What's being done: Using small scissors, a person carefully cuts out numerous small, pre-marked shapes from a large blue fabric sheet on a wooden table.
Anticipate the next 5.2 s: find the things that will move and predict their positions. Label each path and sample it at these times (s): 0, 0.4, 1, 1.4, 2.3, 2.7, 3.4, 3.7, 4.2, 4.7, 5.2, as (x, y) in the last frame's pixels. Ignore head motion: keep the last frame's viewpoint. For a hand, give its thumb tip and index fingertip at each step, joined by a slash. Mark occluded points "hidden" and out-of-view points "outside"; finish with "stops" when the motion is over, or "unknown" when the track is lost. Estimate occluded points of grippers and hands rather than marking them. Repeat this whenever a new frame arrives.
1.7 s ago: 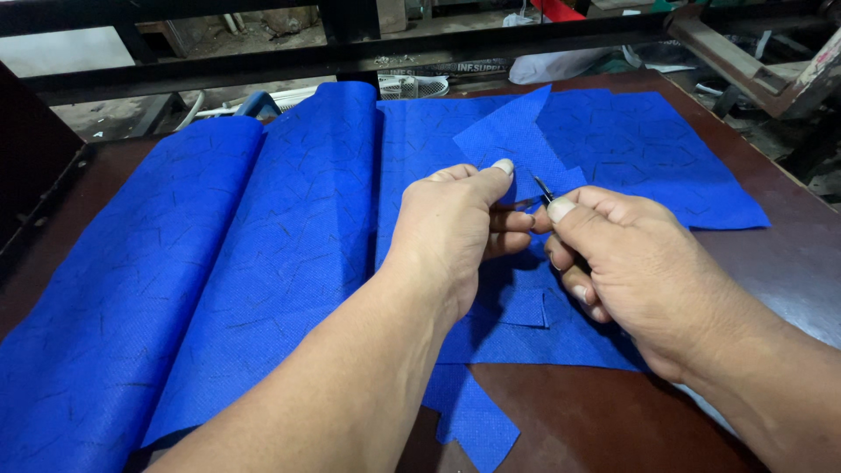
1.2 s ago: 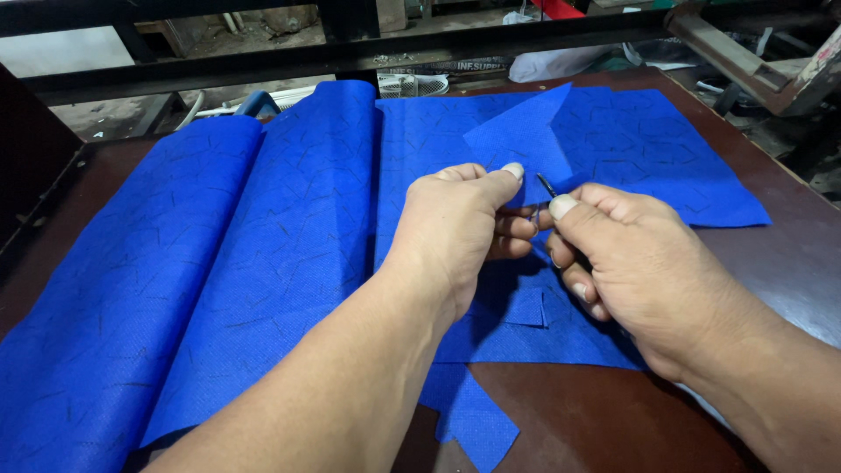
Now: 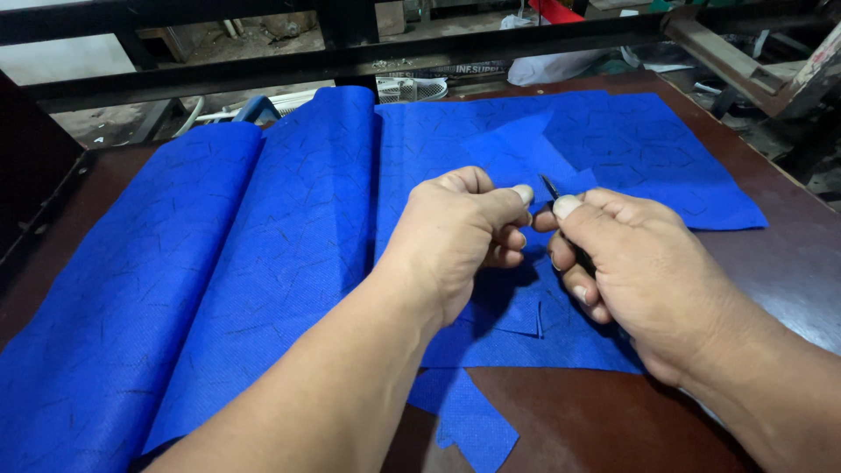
black thread snips: (576, 246) (576, 249) (595, 259) stops
small blue fabric piece: (528, 160) (530, 160) (505, 166) (547, 163) (560, 166) (561, 167) (561, 167) (562, 168) (552, 166) (527, 157) (529, 165)
left hand: (531, 191)/(497, 204) (534, 189)/(502, 201) (499, 176)/(477, 176) (516, 172)/(512, 182) (522, 172)/(520, 190) (519, 172)/(522, 185) (522, 172)/(518, 196) (524, 172)/(521, 197) (521, 178)/(516, 184) (509, 175)/(488, 176) (523, 175)/(485, 192)
right hand: (560, 203)/(537, 226) (560, 200)/(543, 235) (583, 205)/(537, 227) (572, 206)/(533, 241) (562, 214)/(536, 244) (563, 213)/(538, 245) (564, 220)/(540, 245) (564, 217)/(540, 243) (566, 209)/(538, 243) stops

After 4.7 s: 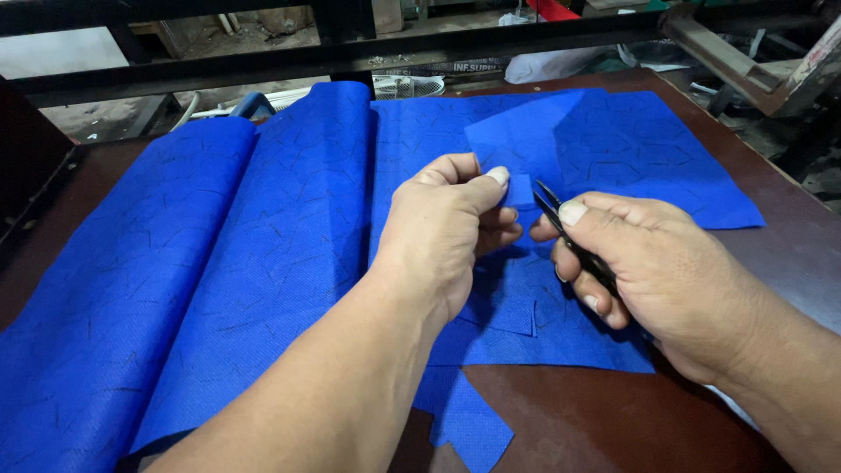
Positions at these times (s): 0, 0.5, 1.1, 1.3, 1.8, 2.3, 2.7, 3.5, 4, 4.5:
left hand: (508, 171)/(486, 172) (521, 171)/(482, 188) (519, 178)/(490, 193) (523, 179)/(497, 187) (521, 183)/(504, 182) (520, 190)/(501, 200) (526, 189)/(508, 200) (523, 192)/(484, 191) (526, 193)/(505, 192) (525, 189)/(486, 194)
right hand: (561, 204)/(535, 237) (566, 202)/(537, 237) (564, 208)/(536, 240) (566, 206)/(538, 237) (566, 206)/(540, 242) (563, 209)/(538, 240) (560, 211)/(533, 241) (562, 216)/(564, 263) (561, 214)/(560, 267) (561, 216)/(565, 259)

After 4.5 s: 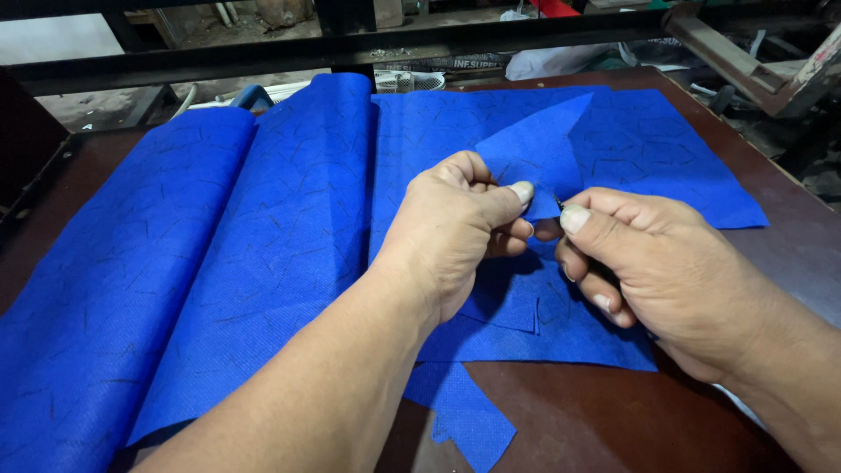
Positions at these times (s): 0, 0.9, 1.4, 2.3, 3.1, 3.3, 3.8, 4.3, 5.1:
black thread snips: (595, 263) (597, 264) (598, 262) (605, 259) (626, 245) (610, 258) (600, 254) stops
left hand: (531, 184)/(492, 188) (535, 184)/(504, 191) (531, 185)/(505, 188) (523, 173)/(511, 173) (514, 158)/(493, 163) (531, 175)/(517, 175) (540, 178)/(527, 183) (548, 182)/(516, 195) (554, 190)/(524, 189)
right hand: (568, 211)/(571, 256) (565, 211)/(568, 259) (569, 208)/(563, 252) (580, 199)/(573, 253) (624, 191)/(577, 202) (596, 198)/(552, 224) (584, 202)/(550, 237) (574, 202)/(553, 232) (574, 202)/(567, 243)

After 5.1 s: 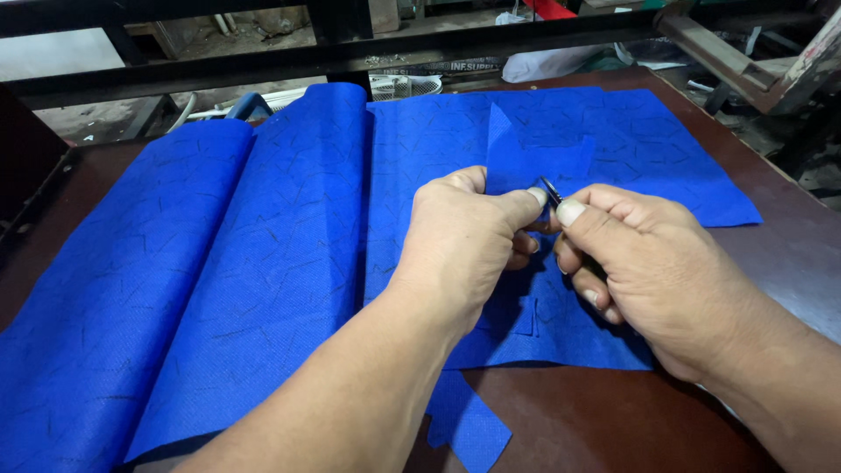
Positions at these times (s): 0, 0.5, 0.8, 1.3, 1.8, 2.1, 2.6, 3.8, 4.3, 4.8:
black thread snips: (587, 260) (588, 260) (588, 258) (646, 231) (634, 236) (608, 250) (583, 258) stops
small blue fabric piece: (532, 163) (531, 164) (526, 165) (552, 189) (546, 184) (542, 186) (527, 172) (542, 169) (555, 170) (555, 171)
left hand: (543, 194)/(515, 194) (541, 192)/(510, 194) (542, 194)/(507, 203) (535, 217)/(516, 171) (516, 172)/(512, 180) (510, 170)/(503, 172) (496, 163)/(484, 161) (522, 170)/(503, 170) (536, 179)/(523, 183) (528, 173)/(520, 185)
right hand: (564, 205)/(558, 246) (564, 205)/(561, 246) (566, 207)/(562, 242) (608, 179)/(613, 171) (623, 173)/(593, 186) (602, 186)/(578, 237) (566, 207)/(536, 244) (565, 198)/(535, 234) (563, 197)/(544, 234) (560, 199)/(562, 248)

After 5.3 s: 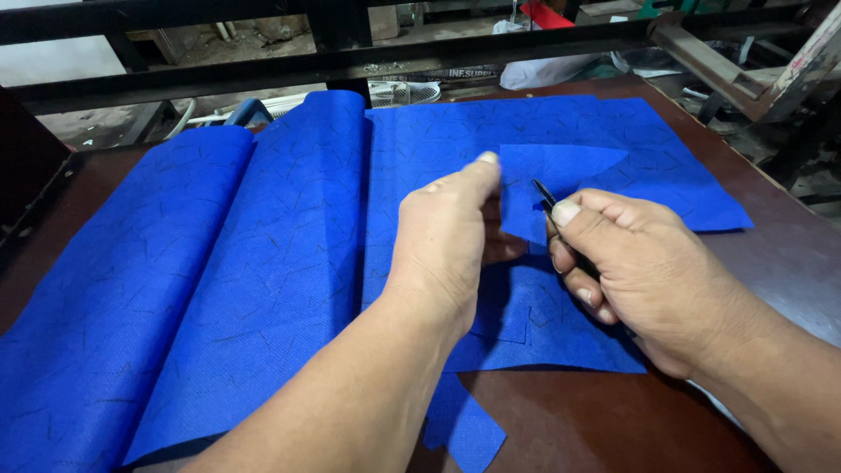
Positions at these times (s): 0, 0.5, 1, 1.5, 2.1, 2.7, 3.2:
small blue fabric piece: (547, 180) (547, 178) (549, 185) (521, 167) (547, 174) (549, 180) (548, 190)
left hand: (495, 156)/(507, 188) (529, 192)/(514, 189) (533, 199)/(520, 190) (514, 181)/(494, 198) (531, 186)/(524, 190) (516, 170)/(511, 193) (533, 185)/(529, 210)
right hand: (557, 207)/(558, 254) (555, 207)/(559, 249) (557, 209)/(558, 248) (569, 202)/(539, 227) (562, 201)/(535, 233) (561, 198)/(531, 234) (564, 198)/(553, 258)

